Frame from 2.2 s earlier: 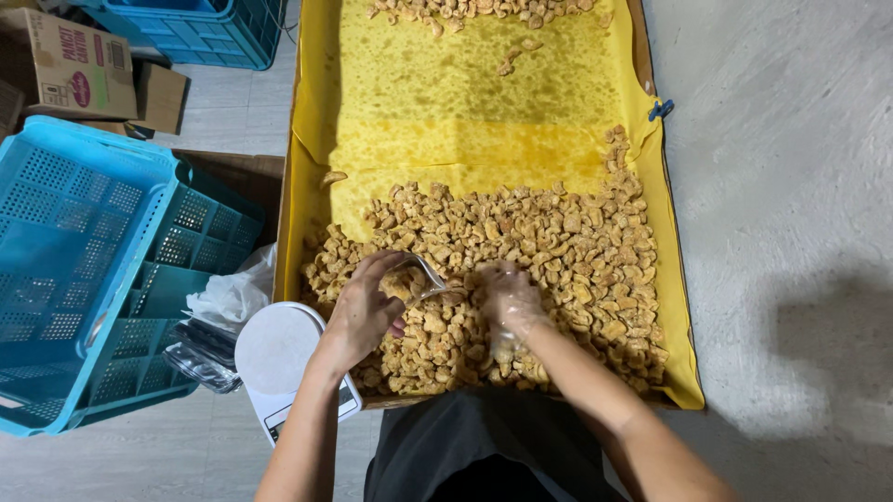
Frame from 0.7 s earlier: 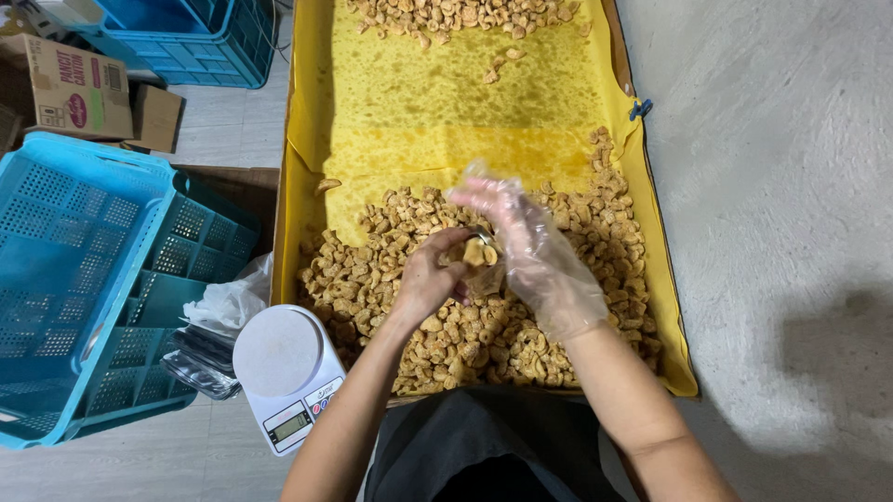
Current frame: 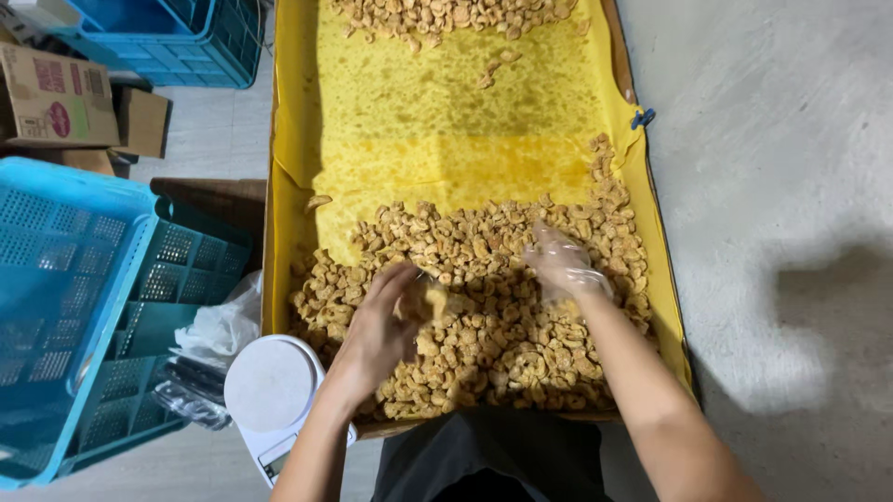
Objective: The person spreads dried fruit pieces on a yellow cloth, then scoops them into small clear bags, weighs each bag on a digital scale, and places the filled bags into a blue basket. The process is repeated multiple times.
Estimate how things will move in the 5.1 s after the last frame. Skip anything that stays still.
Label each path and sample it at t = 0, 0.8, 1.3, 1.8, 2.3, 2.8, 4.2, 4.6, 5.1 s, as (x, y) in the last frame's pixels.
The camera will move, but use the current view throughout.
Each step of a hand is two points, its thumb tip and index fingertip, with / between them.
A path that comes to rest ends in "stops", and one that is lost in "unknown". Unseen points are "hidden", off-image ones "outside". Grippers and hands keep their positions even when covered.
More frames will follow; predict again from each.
clear and silver stand-up pouch: (423, 301) (444, 294) (435, 296) (422, 298) (421, 301) (434, 303) (341, 340) (218, 408) (191, 446)
left hand: (422, 316)/(417, 270) (437, 299)/(438, 253) (422, 317)/(428, 269) (404, 322)/(415, 270) (404, 318)/(414, 267) (436, 310)/(436, 257) (308, 357)/(302, 313) (174, 438)/(161, 389) (145, 464)/(124, 430)
right hand: (527, 258)/(538, 227) (514, 280)/(511, 248) (547, 285)/(534, 216) (573, 265)/(568, 255) (521, 320)/(521, 303) (514, 294)/(514, 275) (503, 310)/(503, 292) (480, 316)/(480, 297) (472, 328)/(476, 307)

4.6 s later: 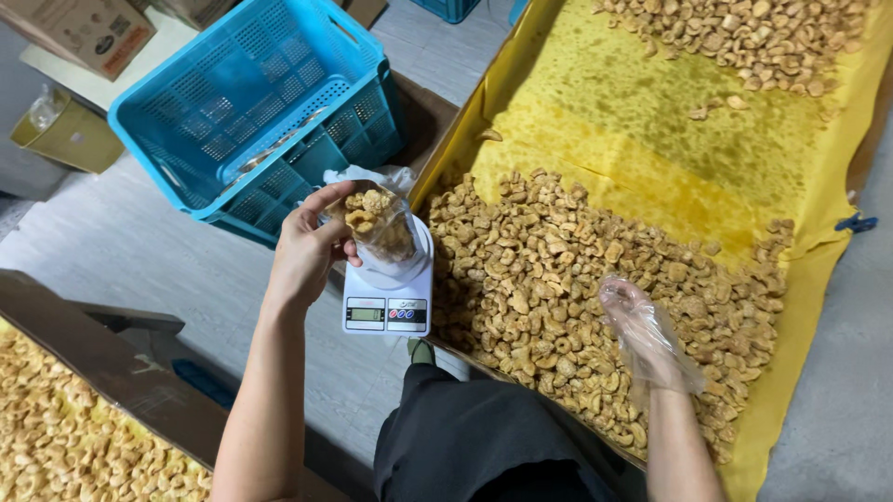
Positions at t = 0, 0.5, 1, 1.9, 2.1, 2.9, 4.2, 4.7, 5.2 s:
clear and silver stand-up pouch: (381, 226) (364, 235) (376, 236) (367, 236) (369, 233) (585, 154) (580, 229) (599, 218) (588, 218)
left hand: (349, 224)/(353, 185) (335, 224)/(333, 191) (374, 219)/(361, 204) (357, 220)/(339, 199) (352, 267)/(353, 228) (555, 100)/(543, 101) (558, 218)/(625, 204) (615, 182)/(596, 180) (594, 167)/(609, 173)
right hand: (598, 297)/(600, 283) (587, 301)/(593, 289) (579, 304)/(585, 290) (618, 311)/(620, 298) (608, 309)/(612, 298) (626, 240)/(595, 224) (596, 272)/(576, 244) (595, 272)/(579, 242) (605, 273)/(576, 230)

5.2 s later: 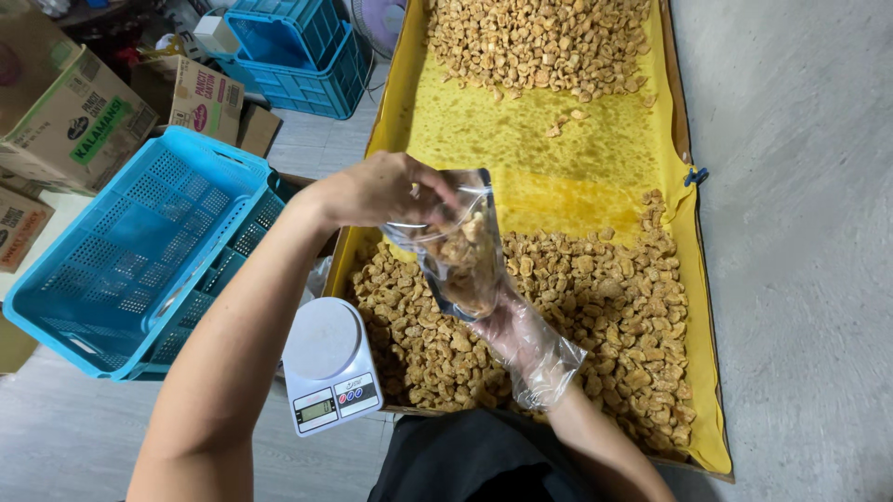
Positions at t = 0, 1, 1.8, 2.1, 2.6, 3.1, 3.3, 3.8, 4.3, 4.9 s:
clear and silver stand-up pouch: (458, 248) (459, 354) (455, 360) (447, 367) (440, 373) (428, 375) (436, 371) (435, 363) (383, 340) (113, 217)
left hand: (442, 208)/(458, 208) (453, 301)/(454, 295) (449, 293)/(444, 288) (442, 294)/(442, 278) (444, 308)/(449, 305) (417, 308)/(416, 309) (402, 327)/(396, 319) (364, 308)/(355, 308) (350, 291)/(357, 309) (101, 214)/(100, 197)
right hand: (499, 288)/(469, 260) (482, 303)/(456, 270) (502, 281)/(475, 260) (465, 299)/(455, 294) (471, 298)/(468, 285) (443, 320)/(432, 300) (452, 305)/(441, 298) (474, 289)/(452, 289) (436, 254)/(425, 268) (353, 271)/(355, 274)

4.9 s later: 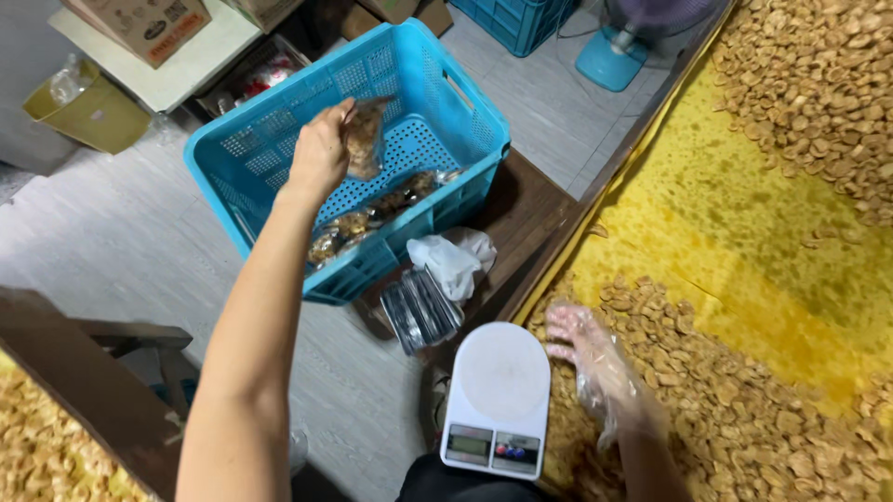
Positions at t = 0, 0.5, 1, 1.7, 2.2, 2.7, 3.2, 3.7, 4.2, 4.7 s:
clear and silver stand-up pouch: (363, 138) (440, 148) (452, 160) (452, 160) (452, 160) hidden hidden hidden hidden hidden
clear and silver stand-up pouch: hidden hidden hidden (407, 314) (397, 312) (476, 342) (723, 425) outside (710, 484) outside
left hand: (344, 122)/(351, 100) (431, 148)/(439, 125) (431, 149)/(428, 139) (387, 314)/(388, 305) (399, 314)/(399, 317) (549, 377)/(539, 376) (729, 452)/(741, 446) outside (774, 499)/(715, 495) outside
right hand: (568, 317)/(552, 308) (564, 319)/(554, 319) (572, 323)/(563, 324) (557, 341)/(544, 336) (602, 391)/(589, 379) (706, 460)/(682, 438) (789, 461)/(818, 444) (834, 465)/(862, 452) (820, 459)/outside (721, 448)/(751, 401)

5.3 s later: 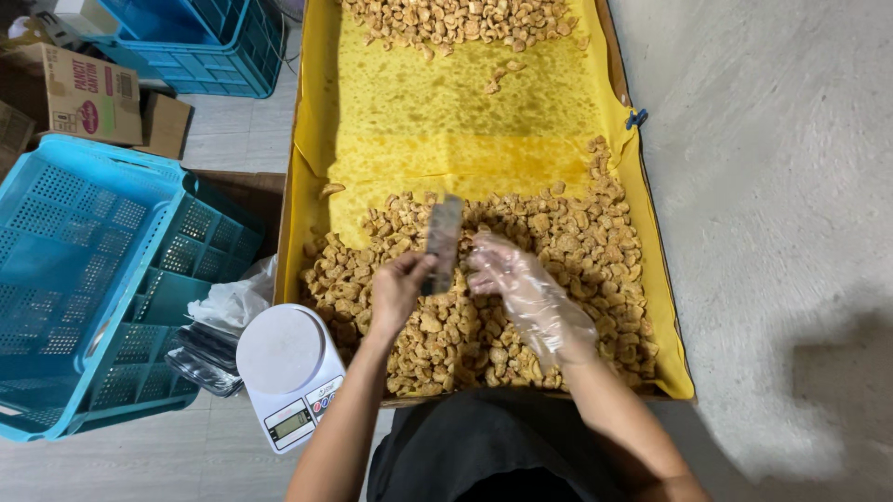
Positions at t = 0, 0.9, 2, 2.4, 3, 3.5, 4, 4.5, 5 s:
clear and silver stand-up pouch: (442, 244) (424, 243) (458, 243) (461, 256) (454, 260) (475, 260) (499, 242) (491, 204) (466, 203)
left hand: (430, 263)/(435, 262) (463, 276)/(469, 264) (457, 280)/(432, 222) (392, 249)/(387, 247) (400, 246)/(403, 244) (405, 246)/(411, 263) (434, 236)/(435, 229) (460, 208)/(480, 185) (433, 217)/(445, 188)
right hand: (544, 290)/(500, 253) (478, 276)/(472, 276) (480, 258)/(478, 269) (526, 258)/(520, 256) (488, 272)/(471, 270) (532, 258)/(518, 255) (528, 244)/(522, 221) (507, 217)/(503, 171) (582, 172)/(582, 150)

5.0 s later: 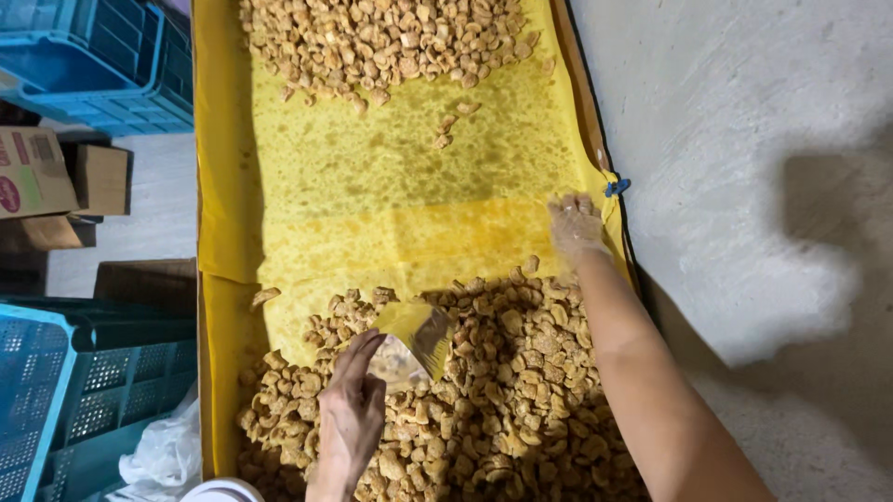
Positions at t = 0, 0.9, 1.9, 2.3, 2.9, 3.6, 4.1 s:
clear and silver stand-up pouch: (409, 344) (382, 479) (453, 458) outside (347, 469) (367, 491) (424, 461)
left hand: (365, 386)/(378, 340) (351, 501)/(362, 447) (454, 492)/(431, 422) outside/(395, 464) outside/(326, 431) outside/(351, 448) (431, 489)/(399, 420)
right hand: (558, 233)/(555, 205) (478, 425)/(467, 379) (464, 476)/(451, 432) (532, 385)/(522, 329) (448, 371)/(449, 325) (446, 424)/(449, 380) (433, 472)/(428, 424)

